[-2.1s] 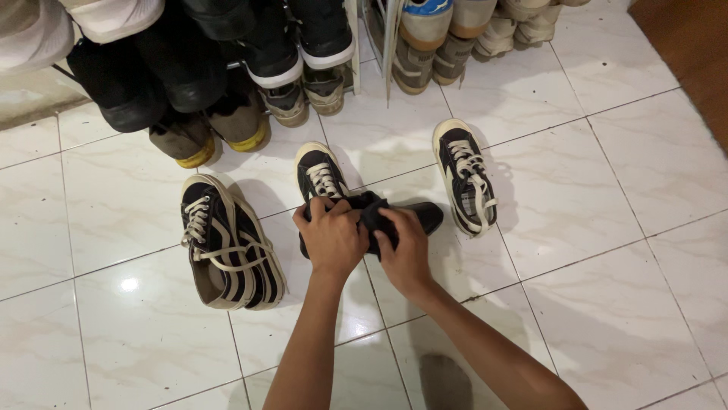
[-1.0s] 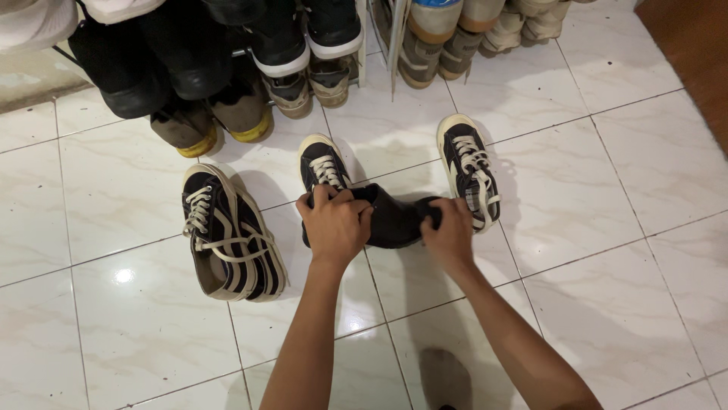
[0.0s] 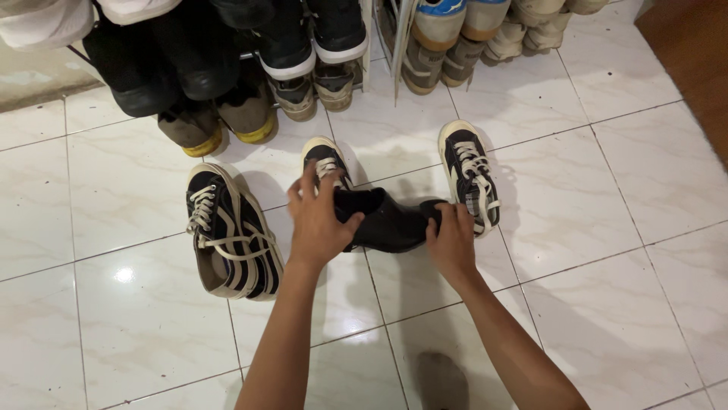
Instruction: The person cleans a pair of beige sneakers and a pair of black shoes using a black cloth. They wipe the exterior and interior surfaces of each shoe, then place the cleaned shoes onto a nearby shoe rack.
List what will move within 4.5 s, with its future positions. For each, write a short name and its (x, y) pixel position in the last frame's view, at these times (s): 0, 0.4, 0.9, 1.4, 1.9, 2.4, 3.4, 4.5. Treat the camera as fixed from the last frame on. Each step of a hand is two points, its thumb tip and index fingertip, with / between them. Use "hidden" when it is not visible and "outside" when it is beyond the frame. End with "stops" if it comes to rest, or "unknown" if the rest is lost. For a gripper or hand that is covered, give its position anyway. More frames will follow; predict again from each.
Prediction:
black leather shoe: (379, 221) (378, 223) (384, 217) (380, 225) (381, 222) (403, 217) (390, 217) (379, 219)
black cloth: (432, 213) (414, 213) (428, 217) (387, 203) (430, 226) (359, 216) (345, 225) (375, 210)
left hand: (359, 219)/(340, 177) (371, 241)/(346, 200) (361, 244)/(345, 204) (363, 242)/(349, 218) (360, 240)/(321, 196) (358, 243)/(335, 184) (355, 248)/(328, 201) (356, 249)/(331, 194)
right hand: (431, 223)/(436, 208) (412, 219)/(418, 207) (424, 217)/(430, 201) (388, 209)/(390, 195) (426, 218)/(432, 206) (354, 222)/(362, 204) (342, 237)/(341, 219) (376, 222)/(375, 207)

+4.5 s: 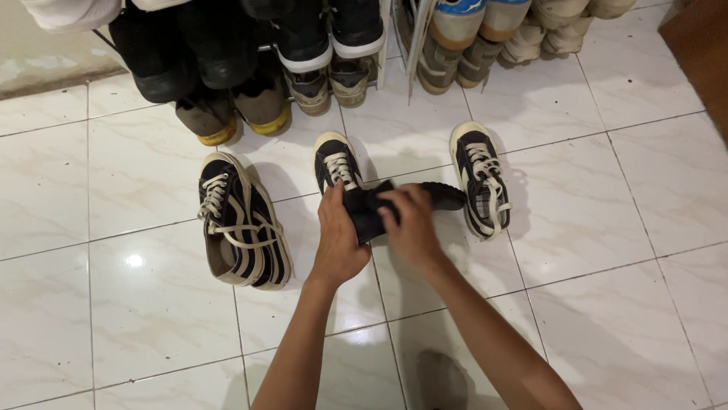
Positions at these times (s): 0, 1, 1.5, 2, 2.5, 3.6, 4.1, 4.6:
black leather shoe: (387, 210) (401, 197) (397, 199) (401, 197) (394, 197) (401, 197) (399, 197) (383, 209)
black cloth: (383, 200) (458, 189) (410, 184) (461, 188) (401, 178) (454, 182) (438, 180) (426, 184)
left hand: (362, 238)/(340, 182) (413, 223)/(386, 181) (409, 222)/(388, 187) (413, 222)/(386, 181) (401, 222)/(385, 188) (409, 224)/(385, 182) (408, 225)/(384, 182) (369, 220)/(336, 185)
right hand: (383, 213)/(383, 197) (456, 198)/(462, 187) (411, 194)/(413, 180) (462, 195)/(464, 188) (400, 192)/(398, 175) (449, 189)/(452, 188) (437, 187)/(439, 180) (423, 189)/(427, 186)

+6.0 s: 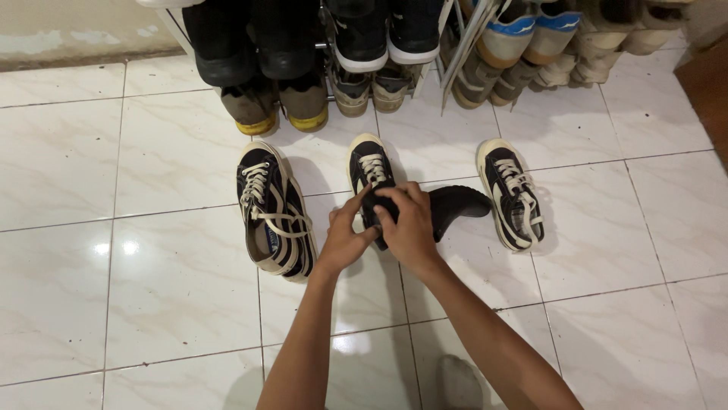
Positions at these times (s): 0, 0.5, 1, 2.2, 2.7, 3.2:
black leather shoe: (432, 208) (413, 213) (431, 205) (412, 223) (454, 206) (469, 184)
black cloth: (382, 205) (468, 197) (415, 204) (380, 212) (427, 173) (453, 166)
left hand: (378, 234)/(369, 187) (378, 223)/(372, 184) (383, 223)/(375, 180) (375, 213)/(357, 197) (433, 183)/(414, 150) (464, 196)/(472, 159)
right hand: (379, 209)/(379, 195) (462, 200)/(469, 193) (414, 213)/(416, 203) (404, 234)/(372, 184) (450, 232)/(440, 165) (455, 207)/(478, 153)

